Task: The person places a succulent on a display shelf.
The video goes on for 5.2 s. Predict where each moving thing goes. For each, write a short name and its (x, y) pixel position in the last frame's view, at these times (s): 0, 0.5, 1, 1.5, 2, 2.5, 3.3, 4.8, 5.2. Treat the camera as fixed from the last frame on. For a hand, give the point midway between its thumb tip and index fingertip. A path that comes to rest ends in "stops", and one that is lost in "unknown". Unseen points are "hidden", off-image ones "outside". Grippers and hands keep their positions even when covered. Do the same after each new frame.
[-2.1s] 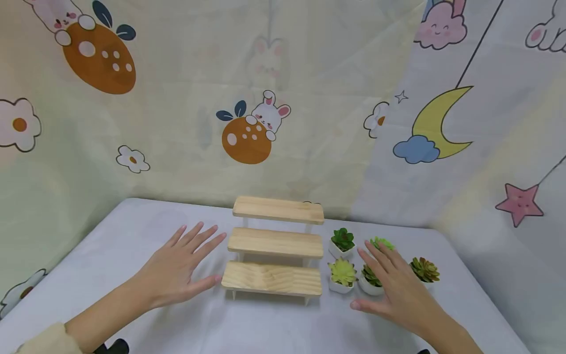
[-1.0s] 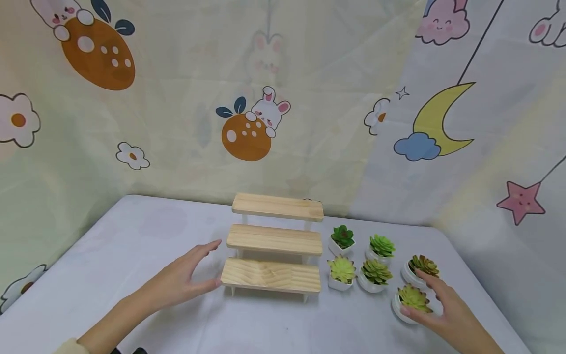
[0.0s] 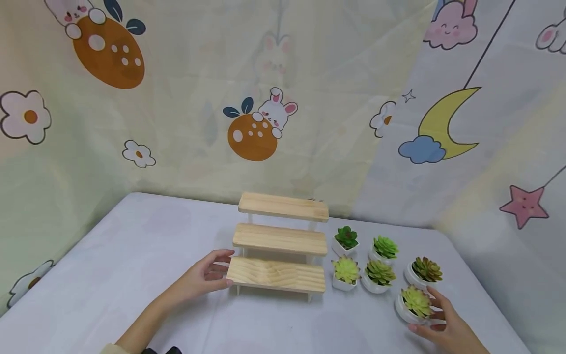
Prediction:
pale green succulent in round white pot: (414, 306) (414, 306) (414, 305) (413, 304) (413, 303) (410, 294) (377, 281) (311, 265) (302, 263)
right hand: (423, 306) (421, 311) (421, 312) (420, 310) (420, 309) (416, 298) (379, 285) (313, 270) (305, 269)

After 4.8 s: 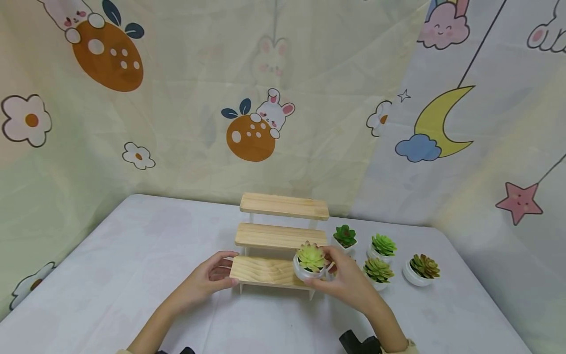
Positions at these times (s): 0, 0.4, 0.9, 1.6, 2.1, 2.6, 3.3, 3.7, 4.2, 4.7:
pale green succulent in round white pot: (310, 263) (301, 261) (290, 262) (273, 263) (266, 261) stops
right hand: (312, 268) (304, 268) (292, 268) (275, 267) (269, 264) (272, 265) (309, 260) (333, 255) (348, 255) (349, 258)

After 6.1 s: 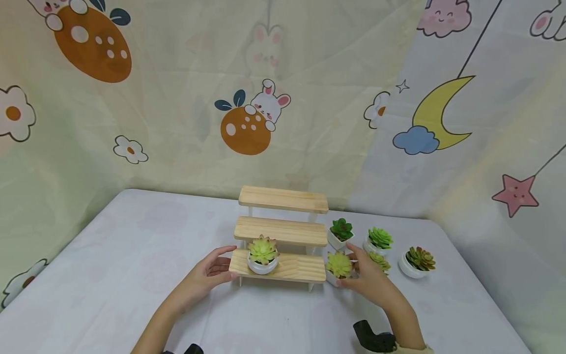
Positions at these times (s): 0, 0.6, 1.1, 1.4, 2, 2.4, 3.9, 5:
pale green succulent in angular white pot: (339, 268) (339, 270) (339, 269) (339, 269) (339, 267) (340, 263) (317, 260) (302, 259)
right hand: (344, 264) (345, 273) (346, 274) (346, 274) (347, 269) (349, 264) (327, 261) (312, 262)

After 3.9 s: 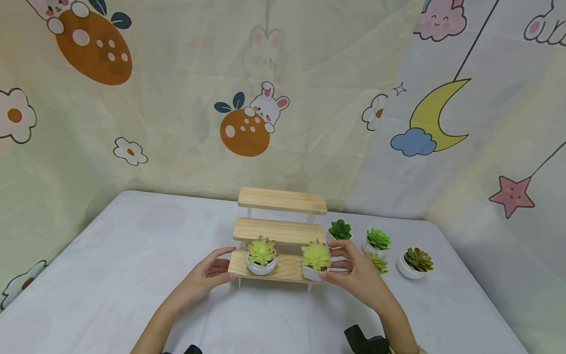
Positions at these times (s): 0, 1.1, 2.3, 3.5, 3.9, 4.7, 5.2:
pale green succulent in angular white pot: (316, 261) (301, 260) stops
right hand: (325, 261) (311, 262) (307, 261) (352, 248) (371, 248) (379, 267) (375, 274)

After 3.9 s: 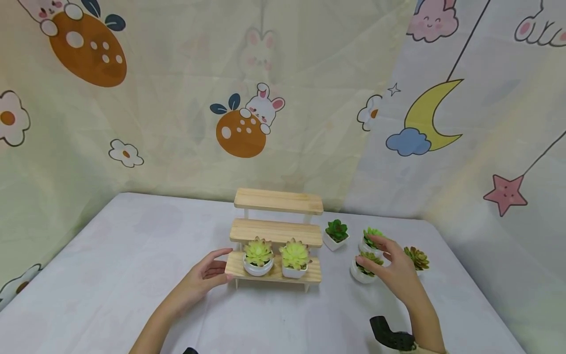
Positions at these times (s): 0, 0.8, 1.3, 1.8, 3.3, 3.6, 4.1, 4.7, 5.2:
olive green succulent in round white pot: (366, 267) (366, 267) (368, 267) (367, 266) (357, 250) (351, 244) (341, 239) (327, 232) (318, 228)
right hand: (367, 248) (375, 266) (372, 273) (370, 271) (359, 254) (351, 248) (340, 243) (330, 239) (322, 235)

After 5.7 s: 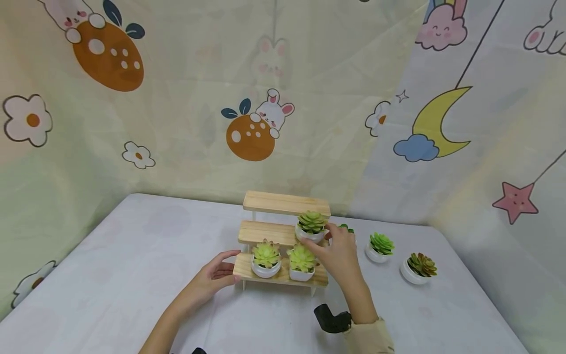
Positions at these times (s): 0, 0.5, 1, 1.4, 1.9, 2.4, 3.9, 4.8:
olive green succulent in round white pot: (310, 227) (299, 226) (286, 224) (275, 223) (269, 222) stops
right hand: (315, 234) (302, 240) (289, 235) (277, 231) (276, 231) (297, 245) (343, 235) (355, 242)

